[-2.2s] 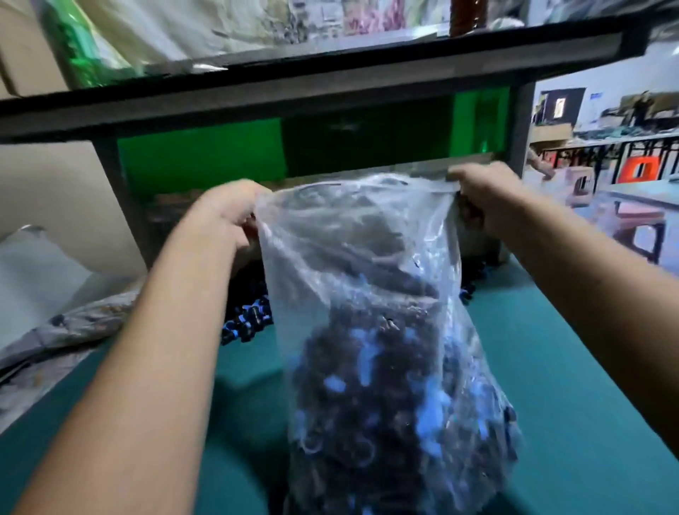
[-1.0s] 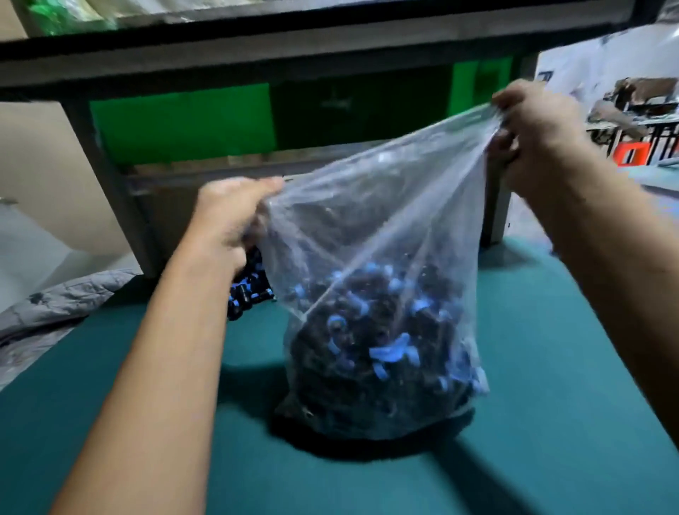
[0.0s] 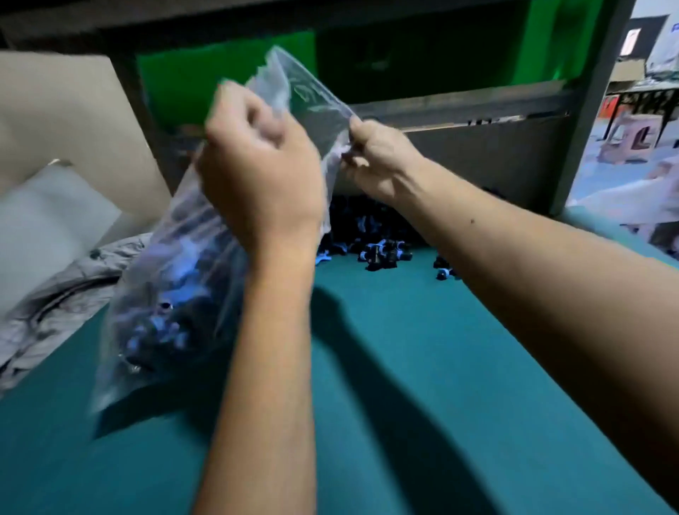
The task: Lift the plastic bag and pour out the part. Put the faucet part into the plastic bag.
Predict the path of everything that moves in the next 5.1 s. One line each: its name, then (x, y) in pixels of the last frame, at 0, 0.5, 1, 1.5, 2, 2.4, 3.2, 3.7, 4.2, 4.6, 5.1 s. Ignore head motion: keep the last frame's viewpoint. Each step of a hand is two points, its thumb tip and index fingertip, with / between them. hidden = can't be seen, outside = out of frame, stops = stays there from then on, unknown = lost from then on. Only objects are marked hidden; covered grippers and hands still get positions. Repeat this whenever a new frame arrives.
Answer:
clear plastic bag of faucet parts: (196, 265) (234, 322) (252, 324) (272, 329) (262, 330) stops
black and blue faucet valve: (448, 270) (448, 270) (448, 270) (457, 265) (440, 279) (418, 294) (413, 294) (421, 297) (423, 299) (425, 293) (427, 292)
left hand: (257, 111)/(266, 127) (383, 302)/(375, 290) (424, 311)/(397, 332) (414, 280)/(407, 302) (402, 299)/(395, 295) (406, 316)/(407, 295) (405, 308)/(405, 293) (393, 299)/(395, 289) (412, 311)/(407, 299) (400, 294)/(397, 288) (401, 289)/(398, 290)
right hand: (350, 123)/(348, 128) (395, 250)/(395, 253) (406, 308)/(415, 313) (436, 286)/(430, 279) (458, 271)/(443, 276) (432, 290)/(429, 274) (428, 316)/(404, 302) (446, 287)/(442, 282) (423, 300)/(430, 299) (440, 282)/(443, 288) (444, 279)/(445, 286)

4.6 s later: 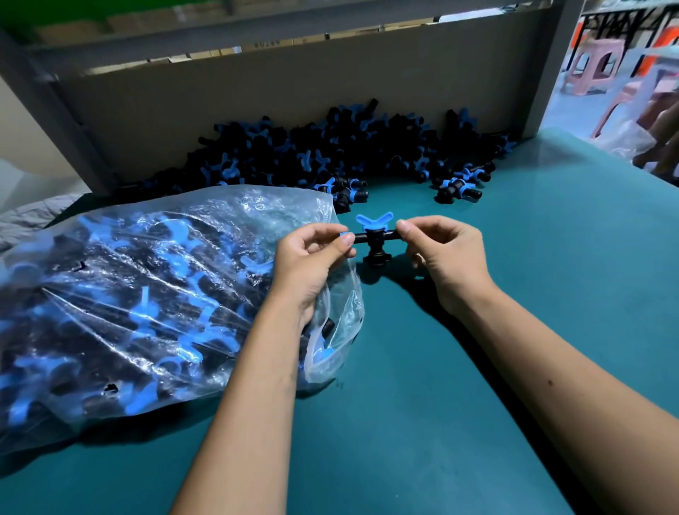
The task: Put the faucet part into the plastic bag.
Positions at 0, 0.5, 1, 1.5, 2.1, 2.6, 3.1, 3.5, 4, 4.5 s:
clear plastic bag of faucet parts: (164, 310) (164, 310) (164, 310) (167, 310) (159, 307) (149, 314) (155, 318) (163, 312) stops
black and blue faucet valve: (376, 237) (377, 236) (384, 236) (394, 218) (358, 235) hidden hidden hidden hidden hidden
black and blue faucet valve: hidden hidden hidden hidden hidden hidden (325, 201) (365, 200) (372, 226) (381, 233)
left hand: (349, 242)/(345, 235) (350, 236)/(347, 237) (357, 237)/(350, 244) (356, 247)/(345, 231) (307, 240)/(321, 174) (314, 253)/(336, 209) (317, 264)/(333, 242) (319, 264)/(335, 245) (361, 230)/(359, 236) (355, 238)/(359, 233)
right hand: (398, 222)/(402, 230) (403, 218)/(405, 227) (408, 221)/(419, 222) (415, 214)/(398, 233) (373, 248)/(378, 233) (314, 273)/(324, 275) (352, 221)/(318, 184) (371, 213)/(365, 201) (377, 260)/(378, 206) (403, 229)/(398, 224)

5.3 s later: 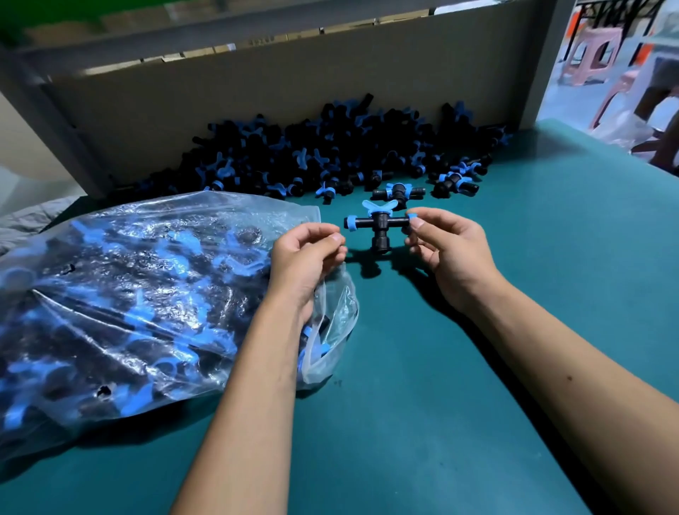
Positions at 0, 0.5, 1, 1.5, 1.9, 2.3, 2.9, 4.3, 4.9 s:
black and blue faucet valve: (380, 223) (374, 239) (383, 230) (383, 220) (390, 213) (342, 239) hidden hidden hidden
black and blue faucet valve: (398, 193) (398, 193) (398, 193) (398, 193) (398, 193) (398, 193) (398, 193) (394, 231) (393, 250)
left hand: (338, 242)/(339, 233) (362, 249)/(356, 238) (360, 241)/(350, 236) (362, 226)/(345, 233) (306, 266)/(333, 227) (287, 225)/(299, 168) (339, 253)/(354, 239) (366, 236)/(362, 226) (396, 277)/(378, 252)
right hand: (410, 224)/(408, 218) (388, 238)/(389, 233) (410, 217)/(413, 217) (399, 224)/(395, 235) (413, 208)/(407, 231) (362, 246)/(356, 227) (377, 238)/(370, 222) (400, 230)/(397, 218) (393, 235)/(404, 223)

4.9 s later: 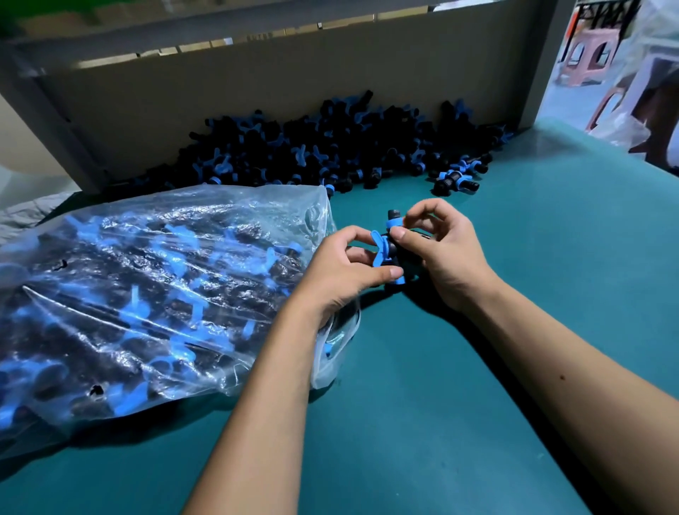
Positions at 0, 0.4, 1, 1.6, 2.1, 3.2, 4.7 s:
black and blue faucet valve: (394, 248) (398, 233) (378, 233) (369, 229) (381, 224) (382, 214) hidden
left hand: (396, 276)/(378, 250) (382, 264)/(370, 239) (365, 241)/(355, 223) (360, 234)/(351, 219) (355, 230)/(349, 224) (301, 252)/(337, 201) (345, 257)/(361, 238)
right hand: (394, 233)/(405, 221) (400, 222)/(399, 216) (389, 239)/(390, 226) (393, 228)/(395, 223) (410, 214)/(412, 213) (395, 225)/(396, 223) (448, 197)/(452, 185)

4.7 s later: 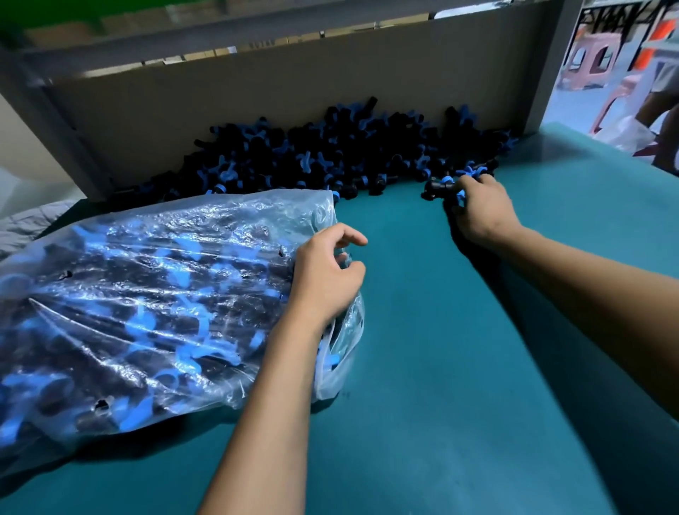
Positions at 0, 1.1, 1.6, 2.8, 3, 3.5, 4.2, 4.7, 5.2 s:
black and blue faucet valve: (448, 190) (396, 243) (392, 249) (384, 216) (391, 220) (420, 209) (319, 257) hidden hidden
left hand: (351, 266)/(368, 246) (373, 241)/(369, 242) (380, 252)/(374, 248) (369, 230)/(360, 236) (376, 230)/(367, 239) (331, 282)/(331, 227) (272, 227)/(288, 155) (326, 248)/(351, 221) (340, 254)/(355, 242)
right hand: (454, 203)/(458, 192) (412, 230)/(414, 237) (396, 241)/(410, 246) (393, 235)/(415, 231) (387, 249)/(402, 237) (443, 210)/(424, 230) (340, 272)/(336, 253) (339, 300)/(330, 303) (379, 213)/(373, 182)

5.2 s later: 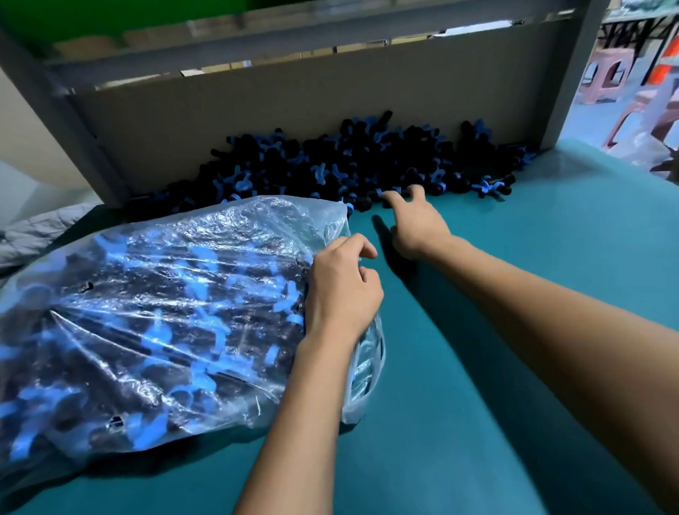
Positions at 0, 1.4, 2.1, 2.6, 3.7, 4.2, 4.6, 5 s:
black and blue faucet valve: (390, 195) (413, 262) (412, 253) (415, 251) (404, 244) (420, 237) (447, 228) (435, 236)
left hand: (356, 269)/(372, 257) (366, 253)/(374, 242) (393, 255)/(383, 236) (386, 257)/(381, 251) (387, 254)/(377, 254) (388, 240)/(385, 253) (344, 288)/(364, 240) (331, 281)/(355, 237)
right hand: (394, 227)/(388, 195) (408, 276)/(417, 253) (430, 255)/(433, 241) (432, 249)/(436, 242) (412, 255)/(436, 242) (427, 256)/(434, 240) (465, 238)/(447, 235) (431, 252)/(436, 239)

